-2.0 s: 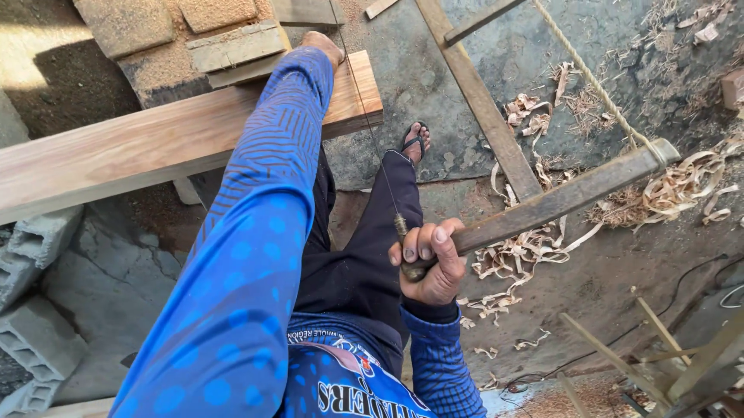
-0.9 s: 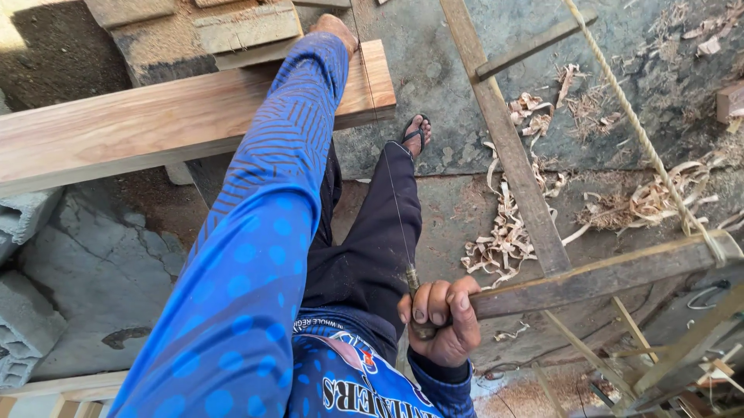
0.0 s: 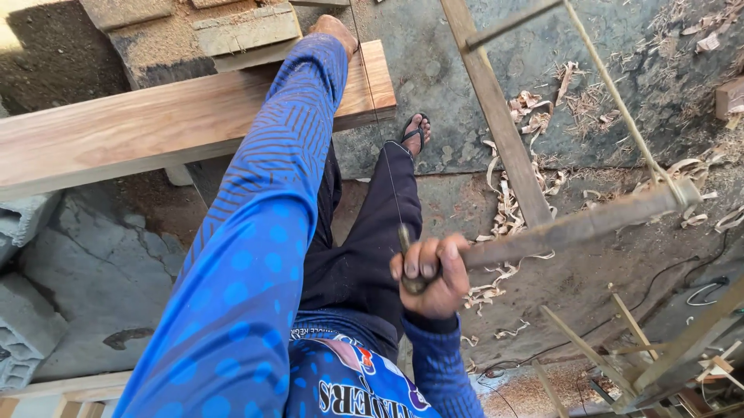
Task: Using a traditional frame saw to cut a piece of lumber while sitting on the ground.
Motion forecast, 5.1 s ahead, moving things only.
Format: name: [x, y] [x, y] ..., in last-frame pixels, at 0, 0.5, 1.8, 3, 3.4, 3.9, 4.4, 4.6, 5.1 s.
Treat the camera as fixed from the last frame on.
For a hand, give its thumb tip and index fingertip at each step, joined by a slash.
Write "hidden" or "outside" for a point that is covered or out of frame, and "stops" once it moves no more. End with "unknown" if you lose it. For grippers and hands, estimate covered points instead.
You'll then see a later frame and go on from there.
wooden frame saw: [511, 153] [506, 139] [501, 127] [494, 116] [492, 125] [504, 159] [495, 117] [513, 171] [496, 148]
left hand: [350, 37]/[339, 38] [339, 55]/[336, 50] [250, 107]/[250, 84] [255, 110]/[247, 82] [258, 110]/[246, 85] [263, 115]/[247, 83] [259, 107]/[254, 85] stops
right hand: [454, 244]/[445, 255] [443, 214]/[435, 229] [413, 195]/[430, 200] [405, 187]/[415, 195] [412, 198]/[422, 209] [425, 254]/[436, 260] [400, 176]/[415, 184] [425, 269]/[446, 270] [410, 229]/[423, 233]

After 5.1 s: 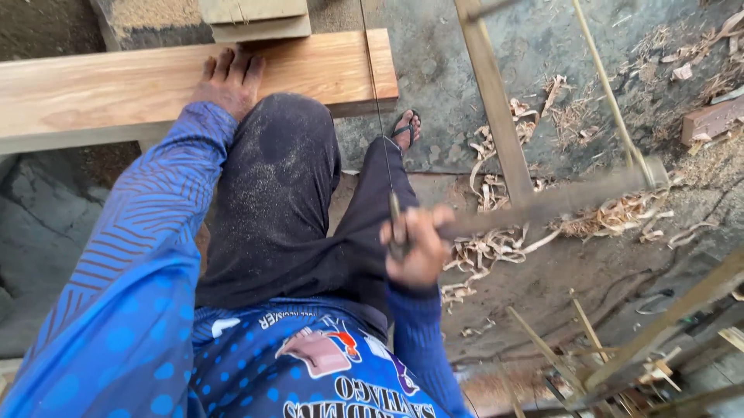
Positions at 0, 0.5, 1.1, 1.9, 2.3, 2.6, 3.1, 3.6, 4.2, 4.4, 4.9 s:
wooden frame saw: [508, 142] [507, 116] [508, 138] [511, 170] [491, 84] [503, 135] [497, 78] [493, 99] [494, 107] [499, 115] [489, 57]
right hand: [414, 216]/[426, 221] [407, 174]/[419, 181] [417, 197]/[431, 205] [418, 249]/[435, 255] [391, 137]/[393, 144] [413, 201]/[426, 208] [392, 141]/[388, 149] [408, 153]/[420, 162] [410, 162]/[420, 168] [413, 184]/[424, 190] [397, 103]/[408, 114]

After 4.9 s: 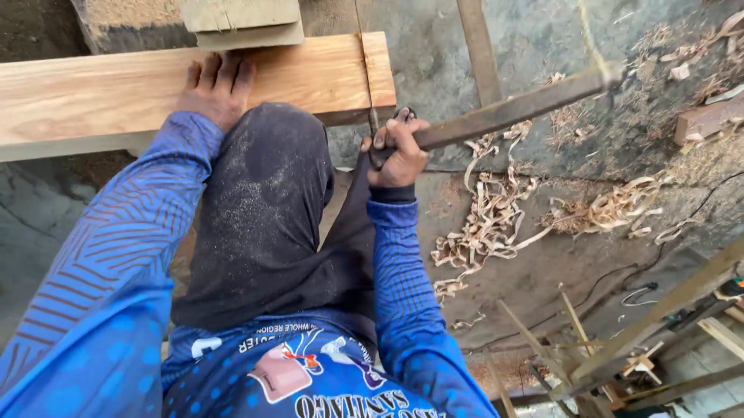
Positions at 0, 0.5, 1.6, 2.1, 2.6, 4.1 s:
wooden frame saw: [488, 86] [505, 167] [494, 139] [502, 98] [498, 110] [500, 102]
right hand: [394, 128]/[405, 139] [415, 254]/[425, 261] [416, 220]/[425, 230] [407, 162]/[419, 173] [405, 179]/[409, 192] [406, 169]/[412, 178]

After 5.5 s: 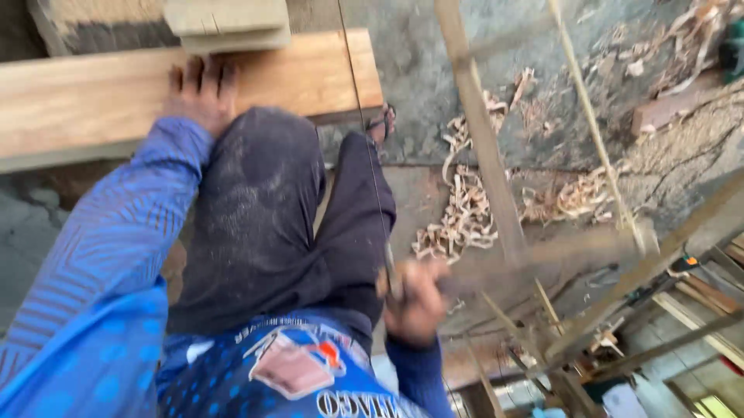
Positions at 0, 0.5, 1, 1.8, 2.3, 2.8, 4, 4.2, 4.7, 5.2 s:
wooden frame saw: [493, 174] [484, 131] [476, 107] [480, 254] [405, 277] [407, 244] [410, 242] [418, 235] [478, 200] [550, 206]
long piece of light lumber: [167, 99] [167, 99] [167, 99] [83, 129] [54, 126] [101, 161] [89, 106] [90, 95] [85, 103] [50, 133]
left hand: [234, 96]/[227, 69] [227, 93]/[224, 79] [223, 90]/[221, 74] [157, 144]/[157, 90] [134, 141]/[129, 95] [179, 170]/[171, 118] [46, 99]/[73, 87] [33, 86]/[64, 72] [8, 100]/[48, 94] [145, 156]/[124, 142]
right hand: [418, 267]/[427, 276] [404, 198]/[413, 209] [398, 152]/[406, 162] [417, 332]/[421, 338] [385, 317]/[385, 323] [388, 300]/[391, 300] [389, 301]/[392, 301] [396, 303]/[398, 308] [428, 308]/[435, 312] [440, 300]/[459, 301]

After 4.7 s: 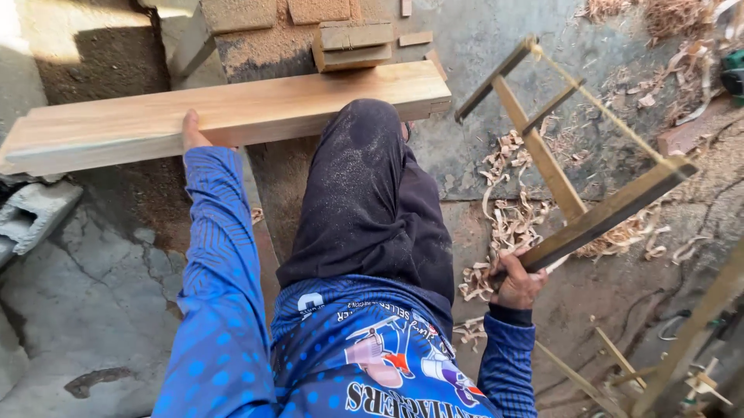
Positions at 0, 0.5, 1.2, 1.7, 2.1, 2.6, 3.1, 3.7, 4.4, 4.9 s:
wooden frame saw: [537, 146] [603, 101] [580, 77] [575, 75] [581, 85] [562, 63] [562, 63] [554, 60] [570, 73] [547, 57]
long piece of light lumber: [232, 115] [239, 105] [283, 99] [286, 98] [292, 94] [292, 91] [290, 90] [290, 90] [282, 98] [284, 101]
left hand: [188, 112]/[204, 115] [292, 122]/[275, 119] [413, 119]/[409, 57] [412, 116]/[410, 55] [413, 115]/[411, 55] [414, 114]/[411, 54] [413, 114]/[411, 53] [412, 114]/[409, 53] [308, 112]/[311, 82] [325, 102]/[323, 75]
right hand: [506, 254]/[513, 258] [525, 203]/[542, 202] [521, 145]/[525, 144] [543, 151]/[532, 157] [554, 172]/[543, 182] [514, 116]/[510, 123] [523, 123]/[519, 130] [511, 112]/[502, 129] [517, 152]/[529, 157] [486, 118]/[498, 124]

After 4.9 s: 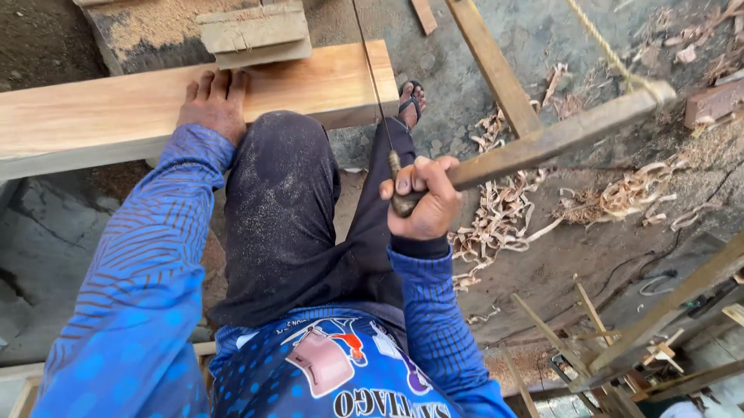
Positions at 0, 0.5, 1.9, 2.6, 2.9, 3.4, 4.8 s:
wooden frame saw: [511, 95] [518, 136] [525, 149] [534, 170] [502, 93] [535, 179] [519, 148]
right hand: [425, 167]/[439, 178] [438, 205]/[448, 220] [446, 238]/[458, 250] [458, 285]/[469, 294] [419, 149]/[430, 163] [459, 285]/[470, 293] [438, 215]/[447, 222]

